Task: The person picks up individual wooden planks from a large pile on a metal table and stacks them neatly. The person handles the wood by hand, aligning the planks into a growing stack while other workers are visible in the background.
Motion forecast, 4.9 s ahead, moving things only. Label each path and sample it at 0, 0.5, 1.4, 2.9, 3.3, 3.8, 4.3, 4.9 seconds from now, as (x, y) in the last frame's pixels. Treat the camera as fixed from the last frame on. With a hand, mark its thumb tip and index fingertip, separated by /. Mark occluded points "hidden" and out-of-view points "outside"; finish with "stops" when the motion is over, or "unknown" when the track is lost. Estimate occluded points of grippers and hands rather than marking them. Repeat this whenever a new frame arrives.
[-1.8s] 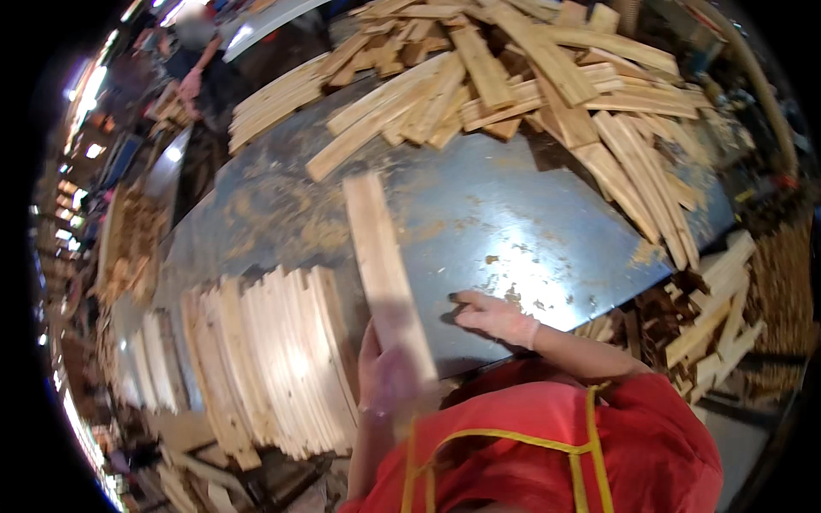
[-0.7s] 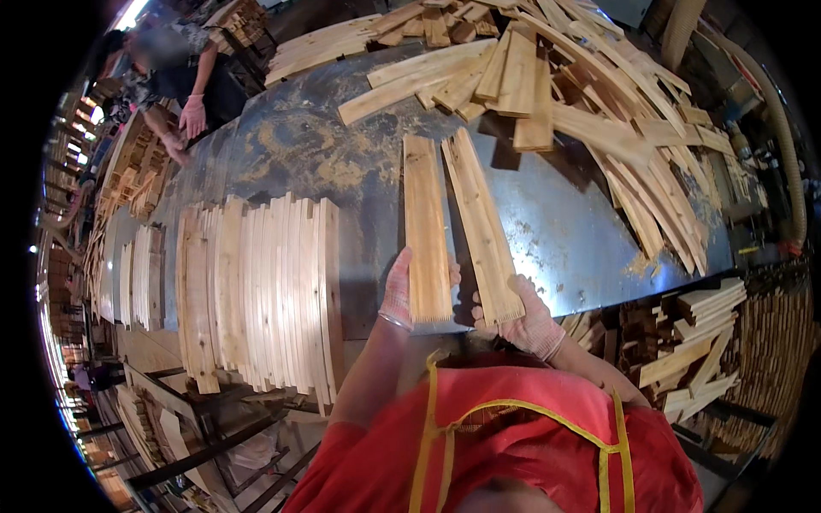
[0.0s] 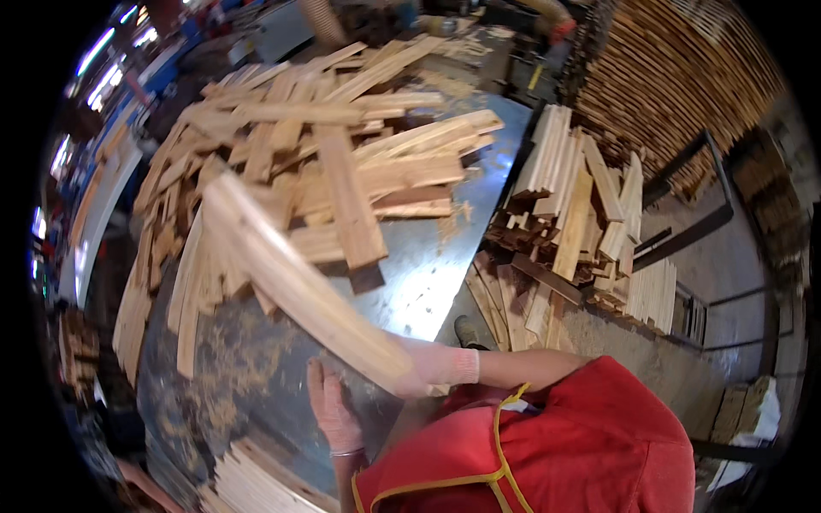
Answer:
wooden plank with brown grain: (295, 290) (596, 167) hidden hidden hidden hidden hidden hidden
knotty wooden plank: (305, 277) (606, 165) hidden hidden hidden hidden hidden hidden
long pale wooden plank: (350, 199) (356, 179) (281, 374) (249, 372) (283, 490) (270, 487) hidden hidden
yellowish knotty plank: hidden hidden hidden (275, 338) (316, 416) (297, 467) hidden hidden
pale knotty plank: hidden hidden hidden (297, 223) (297, 223) (297, 223) (307, 287) (241, 391)
left hand: (327, 378)/(315, 360) (338, 262)/(322, 272) (374, 412)/(362, 371) (318, 388)/(302, 377) (337, 481)/(339, 467) (350, 493)/(317, 494) (327, 391)/(299, 386) (326, 448)/(301, 442)
right hand: (397, 385)/(366, 336) (588, 210)/(592, 210) (355, 341)/(344, 334) (253, 333)/(255, 336) (294, 410)/(299, 410) (298, 382)/(298, 368) (312, 314)/(310, 301) (288, 317)/(275, 288)

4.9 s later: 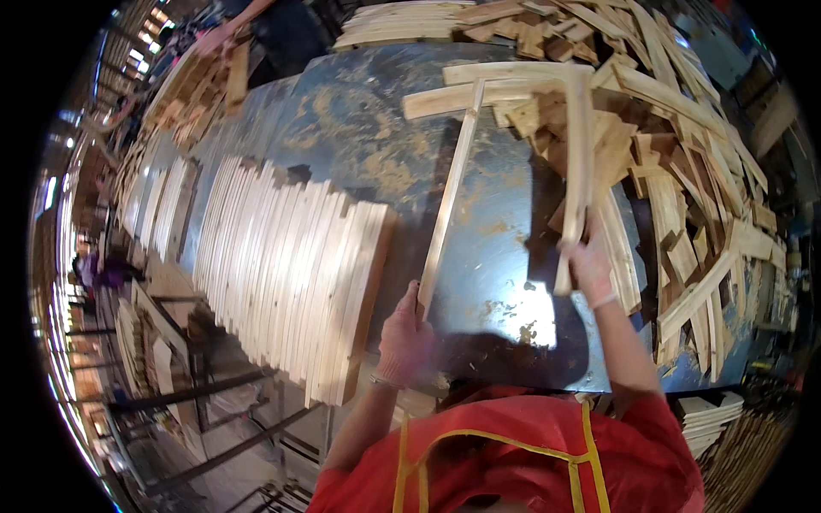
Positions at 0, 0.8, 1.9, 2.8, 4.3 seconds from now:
pale knotty plank: (450, 199) (481, 245) (481, 245) (481, 245) (465, 278)
light wooden plank: (579, 173) (642, 54) hidden hidden hidden
wide tan plank: hidden hidden (517, 286) (375, 300) hidden
yellowish wooden plank: hidden (723, 283) (708, 261) (385, 336) hidden
left hand: (425, 320)/(416, 286) (427, 387)/(421, 357) (470, 371)/(484, 353) (403, 400)/(391, 376) (402, 350)/(397, 323)
right hand: (561, 239)/(578, 209) (666, 121)/(658, 123) (658, 306)/(689, 287) (412, 313)/(420, 302) (494, 321)/(488, 302)

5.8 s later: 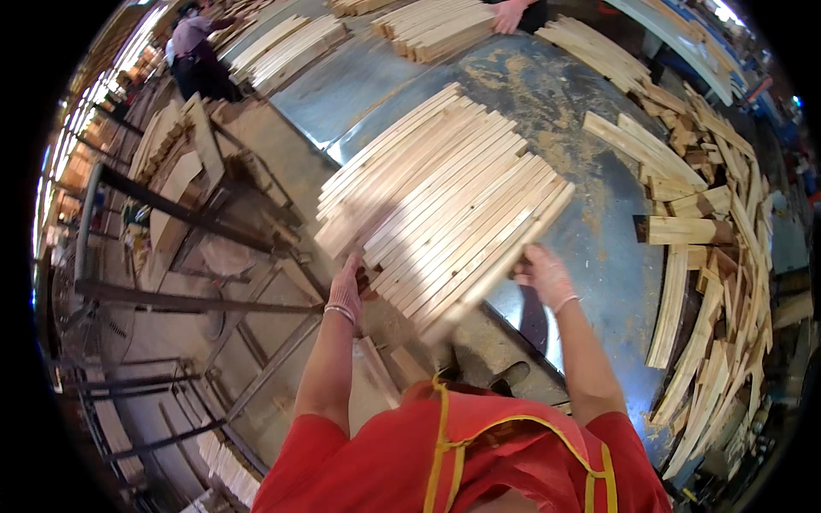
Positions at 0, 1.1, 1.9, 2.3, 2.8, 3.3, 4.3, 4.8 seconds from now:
bundle of pale planks: (464, 231) (530, 218) (502, 234) (501, 245) (477, 226) (465, 224) (470, 215) (476, 208)
golden-brown plank: hidden hidden hidden hidden hidden hidden (514, 269) (524, 210)
flat yellow-tan plank: hidden hidden hidden hidden hidden (437, 207) (444, 182) (451, 176)
left hand: (355, 254)/(360, 263) (528, 210)/(497, 194) (442, 234)/(450, 220) (412, 263)/(417, 251) (374, 282)/(385, 299) (383, 282)/(397, 284) (404, 228)/(404, 209) (393, 229)/(391, 224)
right hand: (535, 250)/(530, 254) (573, 231)/(575, 226) (516, 296)/(541, 269) (538, 287)/(547, 273) (516, 263)/(521, 251) (496, 216)/(496, 179) (516, 260)/(529, 259) (535, 185)/(543, 182)

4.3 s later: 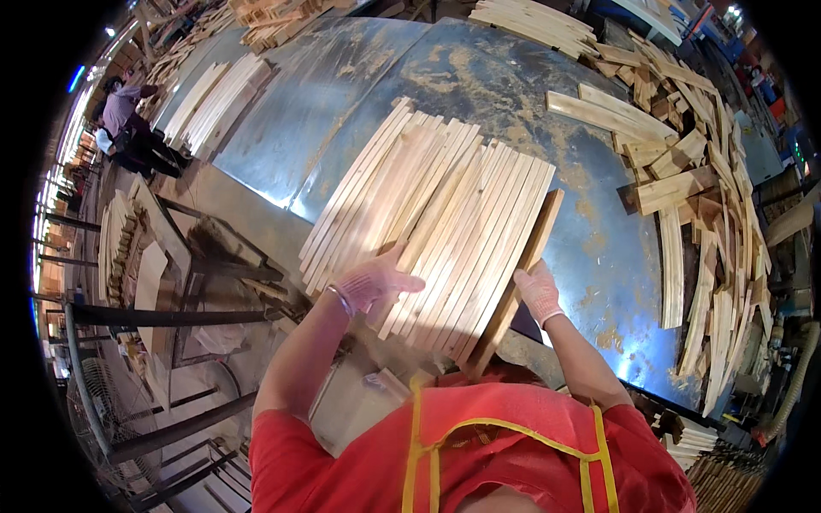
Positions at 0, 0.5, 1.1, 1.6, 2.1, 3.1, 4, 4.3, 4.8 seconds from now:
bundle of pale planks: (472, 250) (476, 241) (476, 241) (476, 241) (519, 199) (407, 152) stops
golden-brown plank: (521, 280) (522, 226) (497, 221) (493, 194) (488, 193) hidden hidden hidden hidden
flat yellow-tan plank: (432, 218) (445, 202) (397, 123) stops
smooth pale plank: hidden hidden hidden hidden hidden (698, 316) (549, 192) (420, 154) (479, 170)
left hand: (408, 282)/(397, 254) (395, 283)/(389, 275) (367, 270)/(347, 233) (471, 276)/(450, 252) (460, 268)/(443, 235) (360, 170)/(359, 143) (487, 237)/(484, 225) (356, 222)/(356, 202) (519, 271)/(530, 240)
right hand: (521, 271)/(532, 265) (529, 199)/(533, 189) (502, 199)/(511, 186) (488, 236)/(503, 212) (511, 258)/(514, 247) (566, 237)/(575, 233) (576, 269)/(576, 256) (574, 292)/(573, 281) (727, 213)/(717, 208)

